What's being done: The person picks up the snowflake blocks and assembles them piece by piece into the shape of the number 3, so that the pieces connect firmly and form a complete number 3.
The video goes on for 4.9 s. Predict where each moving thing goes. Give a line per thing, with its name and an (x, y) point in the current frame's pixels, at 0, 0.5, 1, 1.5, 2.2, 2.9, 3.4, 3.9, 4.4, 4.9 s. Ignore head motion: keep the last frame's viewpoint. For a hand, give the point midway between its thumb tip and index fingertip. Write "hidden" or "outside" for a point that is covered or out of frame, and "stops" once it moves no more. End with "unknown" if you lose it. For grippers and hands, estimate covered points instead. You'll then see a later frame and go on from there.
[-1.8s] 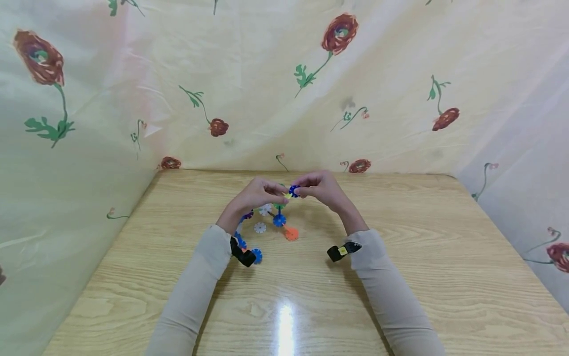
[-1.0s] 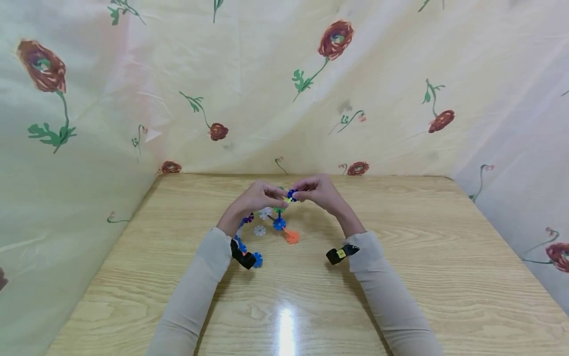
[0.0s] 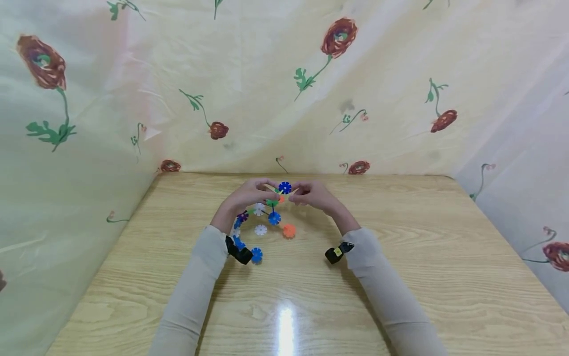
orange snowflake block: (282, 199) (282, 199) (281, 200) (283, 205) (293, 205) (298, 184) (298, 184) (299, 184) (296, 187) (294, 189)
right hand: (298, 195) (298, 205) (299, 203) (291, 205) (301, 202) (306, 184) (306, 184) (306, 185) (302, 187) (301, 189)

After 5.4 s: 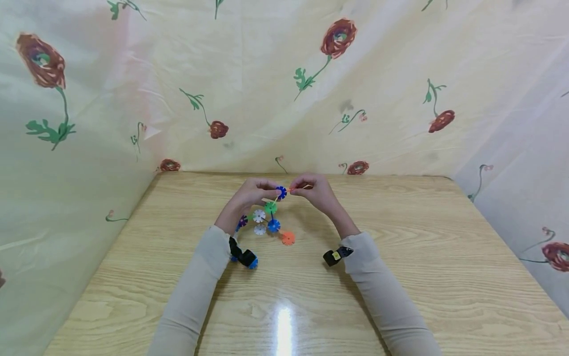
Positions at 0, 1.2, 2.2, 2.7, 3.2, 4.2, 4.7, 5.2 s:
orange snowflake block: (293, 190) (291, 190) (289, 191) (290, 191) (287, 190) (283, 188) stops
right hand: (299, 189) (298, 190) (297, 190) (297, 191) (295, 192) (297, 185) (294, 192) (288, 192)

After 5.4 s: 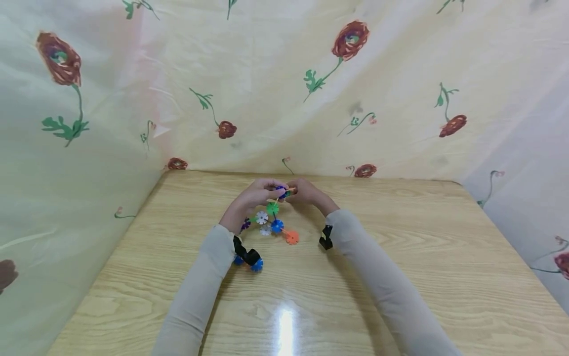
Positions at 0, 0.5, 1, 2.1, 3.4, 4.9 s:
green snowflake block: (288, 195) (292, 198) (302, 205) (303, 188) (301, 192) (298, 191)
right hand: (293, 194) (301, 200) (312, 204) (314, 187) (310, 190) (307, 189)

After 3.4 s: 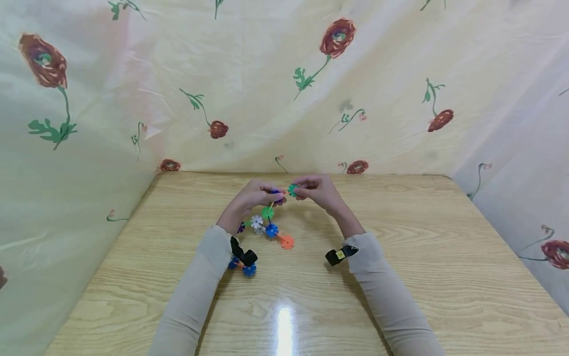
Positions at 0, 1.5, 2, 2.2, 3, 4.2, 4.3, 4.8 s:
dark blue snowflake block: (276, 197) (275, 198) (271, 199) stops
orange snowflake block: (283, 192) (283, 194) (279, 195) (276, 194) stops
green snowflake block: (293, 190) (290, 189) (286, 189) (282, 187) stops
yellow snowflake block: hidden hidden hidden (279, 196) (279, 196) (282, 203) stops
left hand: (293, 195) (293, 190) (292, 189) (288, 188) stops
right hand: (302, 188) (300, 186) (297, 187) (298, 187) (293, 199) (292, 203) stops

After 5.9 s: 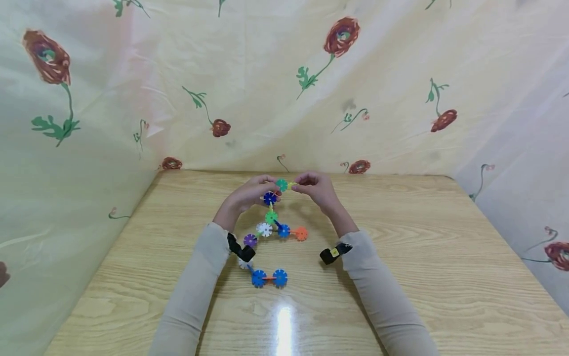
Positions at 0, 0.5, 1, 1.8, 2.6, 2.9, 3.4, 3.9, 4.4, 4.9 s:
multicolored snowflake block assembly: (265, 229) (264, 230) (263, 232) (263, 234) (262, 234) (257, 237) (241, 238) (238, 238) (248, 232) (262, 226)
dark blue snowflake block: (270, 198) (270, 198) (267, 200) (268, 201) (267, 201) (261, 204) (245, 204) (242, 204) (254, 199) (267, 195)
orange snowflake block: (276, 192) (277, 193) (276, 194) (276, 195) (274, 195) (268, 197) (253, 197) (250, 196) (262, 192) (274, 188)
green snowflake block: (282, 185) (282, 186) (281, 186) (282, 188) (281, 188) (275, 189) (260, 190) (256, 189) (268, 186) (280, 181)
yellow snowflake block: (292, 185) (292, 186) (291, 186) (291, 187) (289, 187) (284, 188) (269, 189) (265, 190) (277, 186) (289, 181)
white snowflake block: hidden hidden hidden hidden hidden hidden (262, 228) (261, 230) (279, 222) (298, 208)
left hand: (289, 187) (290, 187) (290, 186) (292, 187) (289, 188) (284, 189) (269, 189) (265, 189) (278, 185) (290, 181)
right hand: (302, 184) (302, 186) (300, 186) (300, 187) (297, 188) (293, 189) (280, 216) (270, 228) (287, 223) (308, 207)

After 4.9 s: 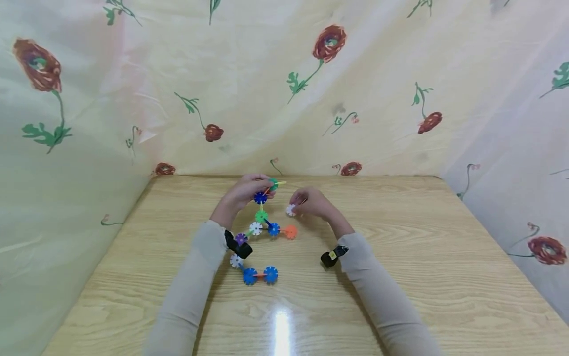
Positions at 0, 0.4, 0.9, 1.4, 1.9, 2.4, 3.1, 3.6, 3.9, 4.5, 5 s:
dark blue snowflake block: (260, 198) (263, 195) (264, 193) (269, 194) (270, 195) stops
green snowflake block: (273, 184) (274, 181) (276, 180) (281, 182) (284, 182) stops
yellow snowflake block: (282, 183) (282, 180) (285, 179) (290, 181) (292, 182) (291, 181) (293, 184) stops
white snowflake block: (292, 210) (295, 196) (298, 183) (302, 179) (303, 181) (301, 181) (302, 184) stops
left hand: (282, 184) (283, 180) (286, 179) (291, 179) (293, 180) (295, 180) (298, 184) stops
right hand: (301, 208) (304, 193) (309, 180) (312, 175) (313, 177) (311, 177) (312, 180) stops

